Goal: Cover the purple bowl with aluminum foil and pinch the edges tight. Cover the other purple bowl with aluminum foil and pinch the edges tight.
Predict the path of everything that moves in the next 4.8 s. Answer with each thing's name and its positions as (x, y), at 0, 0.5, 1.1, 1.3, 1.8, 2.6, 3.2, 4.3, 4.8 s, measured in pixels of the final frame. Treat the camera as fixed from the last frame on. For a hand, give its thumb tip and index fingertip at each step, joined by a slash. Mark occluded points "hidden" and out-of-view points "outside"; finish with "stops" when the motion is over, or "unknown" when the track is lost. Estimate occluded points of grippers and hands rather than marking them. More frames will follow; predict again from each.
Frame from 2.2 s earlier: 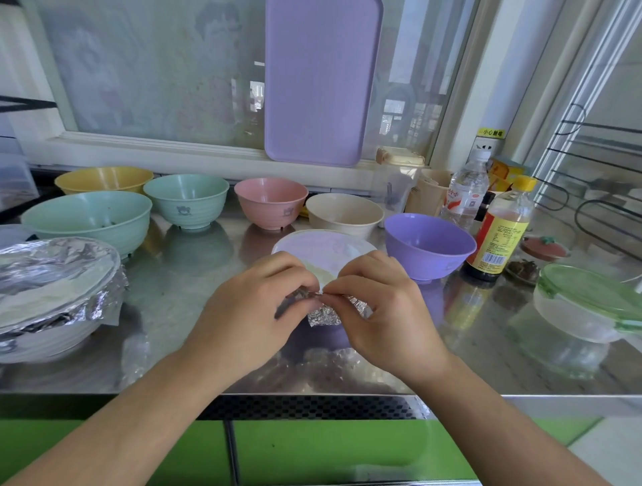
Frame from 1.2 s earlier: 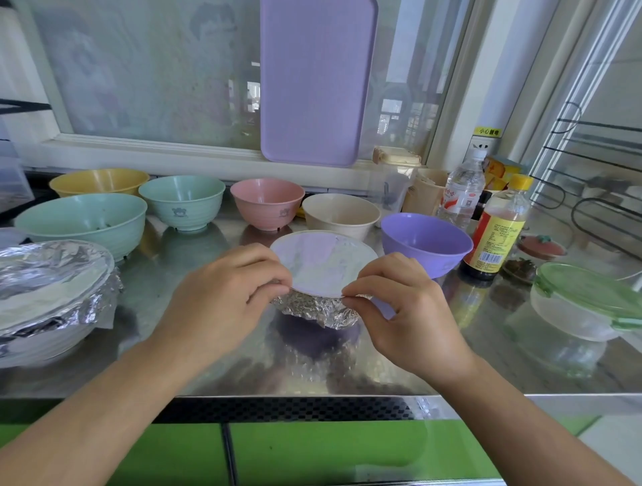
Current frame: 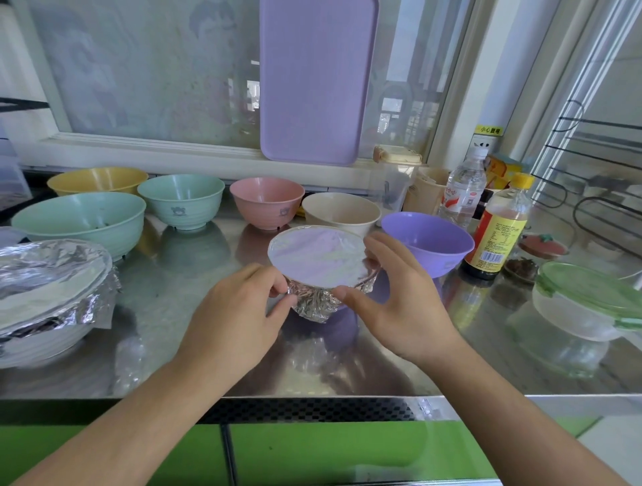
purple bowl: (323, 291) (324, 288) (312, 283) (302, 290) (218, 272) (197, 258) stops
aluminum foil sheet: (322, 261) (323, 259) (312, 256) (300, 263) (214, 251) (189, 232) stops
purple bowl: (428, 243) (428, 243) (428, 243) (428, 243) (428, 243) (428, 243) (426, 244) (317, 288) (307, 291)
left hand: (290, 297)/(281, 296) (276, 294)/(277, 297) (320, 310)/(279, 247) (309, 312)/(279, 251) (233, 290)/(179, 240) (212, 305)/(178, 261) (402, 230)/(404, 244) (257, 269)/(277, 272) (195, 338)/(199, 338)
right hand: (336, 291)/(362, 241) (335, 293)/(348, 248) (329, 300)/(341, 251) (313, 301)/(330, 253) (229, 295)/(243, 235) (254, 274)/(276, 226) (464, 242)/(463, 246) (371, 278)/(348, 269) (359, 291)/(354, 279)

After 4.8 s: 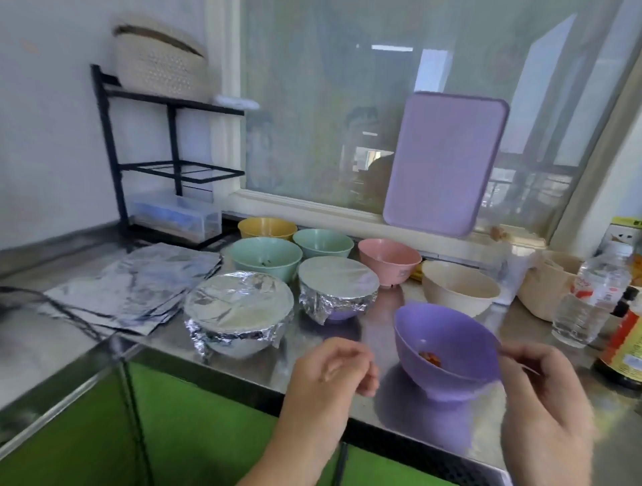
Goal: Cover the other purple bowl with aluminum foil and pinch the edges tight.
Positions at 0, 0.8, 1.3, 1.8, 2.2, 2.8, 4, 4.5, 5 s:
aluminum foil sheet: (145, 281) (132, 275) (132, 271) (133, 272) (119, 278) (117, 269) (431, 273) (432, 344) (433, 357)
left hand: (371, 366)/(369, 367) (81, 328)/(96, 309) (80, 326)/(96, 310) (79, 333)/(99, 311) (80, 308)/(95, 312) (66, 280)/(78, 275) (377, 312)/(373, 333) (385, 332)/(389, 346) (394, 327)/(395, 333)
right hand: (497, 361)/(496, 350) (128, 316)/(137, 306) (123, 315)/(116, 305) (115, 306)/(112, 305) (131, 286)/(129, 294) (136, 274)/(143, 280) (489, 289)/(488, 277) (520, 373)/(517, 374) (518, 350)/(493, 351)

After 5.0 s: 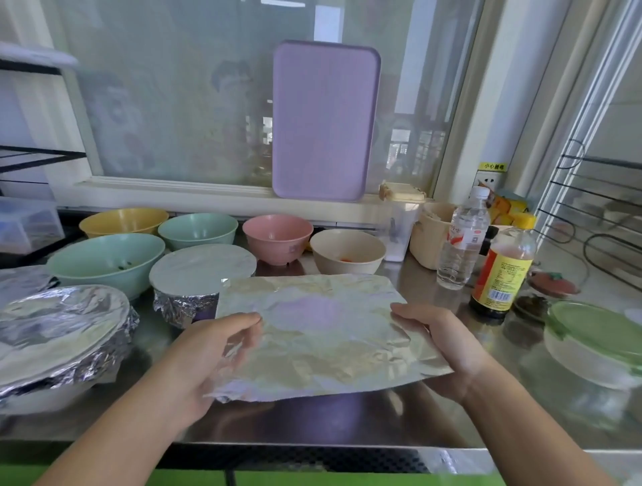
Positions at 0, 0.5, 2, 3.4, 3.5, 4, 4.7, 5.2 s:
aluminum foil sheet: (326, 336) (371, 338) (361, 337) (359, 341) (358, 340) (367, 357) (371, 355) (368, 344)
left hand: (263, 319)/(264, 327) (296, 297)/(287, 331) (359, 325)/(352, 287) (399, 382)/(346, 295) (399, 395)/(348, 296) (389, 300)/(372, 303) (364, 310)/(362, 316) (375, 333)/(375, 296)
right hand: (394, 314)/(370, 322) (443, 322)/(447, 340) (374, 319)/(356, 289) (367, 315)/(356, 289) (366, 318)/(358, 294) (377, 323)/(365, 288) (375, 307)/(366, 292) (377, 313)/(369, 293)

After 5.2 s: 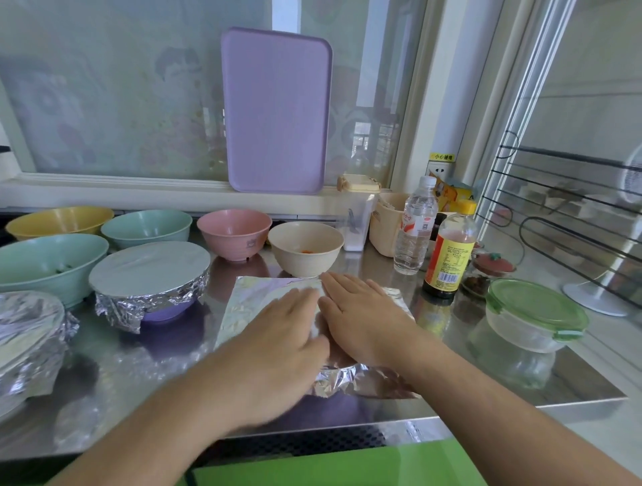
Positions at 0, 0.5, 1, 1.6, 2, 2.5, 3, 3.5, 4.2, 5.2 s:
aluminum foil sheet: (321, 331) (324, 326) (318, 325) (315, 328) (307, 329) (310, 329) (316, 330) (313, 331) (313, 328) (305, 323)
left hand: (324, 320)/(325, 284) (315, 312)/(310, 276) (309, 304)/(302, 288) (304, 311)/(301, 275) (325, 342)/(301, 281) (328, 384)/(282, 275) (318, 401)/(281, 276) (318, 374)/(287, 281) (314, 378)/(309, 296) (279, 351)/(282, 298)
right hand: (328, 300)/(324, 283) (332, 320)/(336, 282) (331, 314)/(336, 310) (332, 293)/(338, 311) (320, 306)/(324, 292) (312, 340)/(324, 280) (326, 388)/(342, 280) (320, 352)/(325, 283) (316, 373)/(309, 299) (325, 369)/(309, 315)

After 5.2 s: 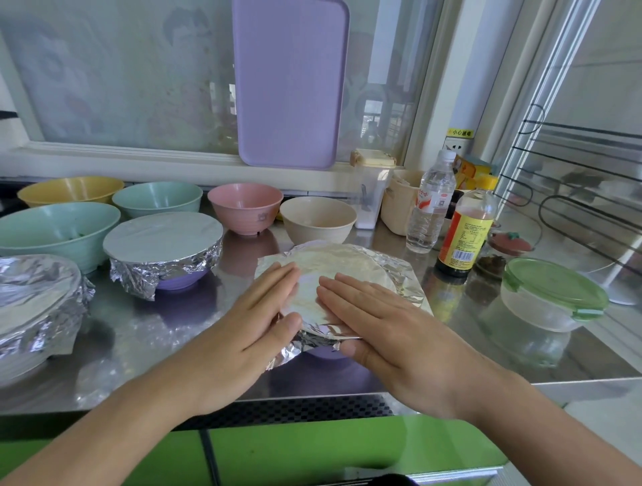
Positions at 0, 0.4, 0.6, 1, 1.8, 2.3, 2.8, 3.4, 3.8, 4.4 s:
aluminum foil sheet: (323, 291) (331, 279) (324, 287) (329, 290) (336, 301) (342, 297) (348, 296) (357, 297) (346, 295) (340, 292)
left hand: (298, 317)/(299, 266) (317, 302)/(321, 252) (318, 307)/(313, 257) (321, 289)/(310, 245) (358, 331)/(349, 275) (389, 373)/(345, 266) (383, 349)/(343, 257) (385, 400)/(352, 260) (381, 363)/(344, 257) (353, 361)/(328, 252)
right hand: (343, 336)/(326, 284) (329, 334)/(310, 280) (343, 331)/(325, 285) (340, 303)/(329, 256) (344, 279)/(345, 276) (347, 284)/(354, 248) (360, 323)/(366, 248) (380, 321)/(378, 252) (358, 285)/(355, 240) (353, 282)/(360, 245)

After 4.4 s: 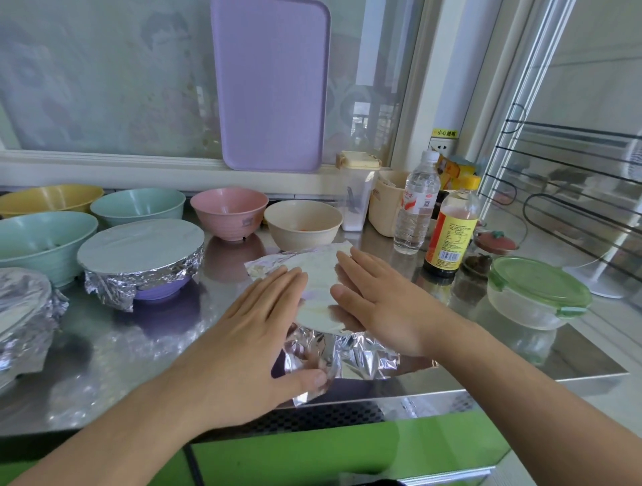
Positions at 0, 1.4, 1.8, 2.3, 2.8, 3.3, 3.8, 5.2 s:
aluminum foil sheet: (321, 299) (333, 298) (337, 297) (332, 295) (322, 292) (321, 288) (326, 290) (324, 285)
left hand: (333, 370)/(306, 259) (329, 340)/(327, 268) (333, 339)/(338, 269) (340, 324)/(336, 270) (334, 296)/(313, 275) (341, 324)/(323, 263) (333, 330)/(328, 269) (320, 320)/(323, 274)
right hand: (335, 287)/(343, 249) (344, 335)/(350, 254) (347, 335)/(354, 254) (349, 297)/(355, 249) (335, 278)/(347, 245) (333, 285)/(345, 275) (347, 313)/(351, 256) (349, 290)/(343, 247)

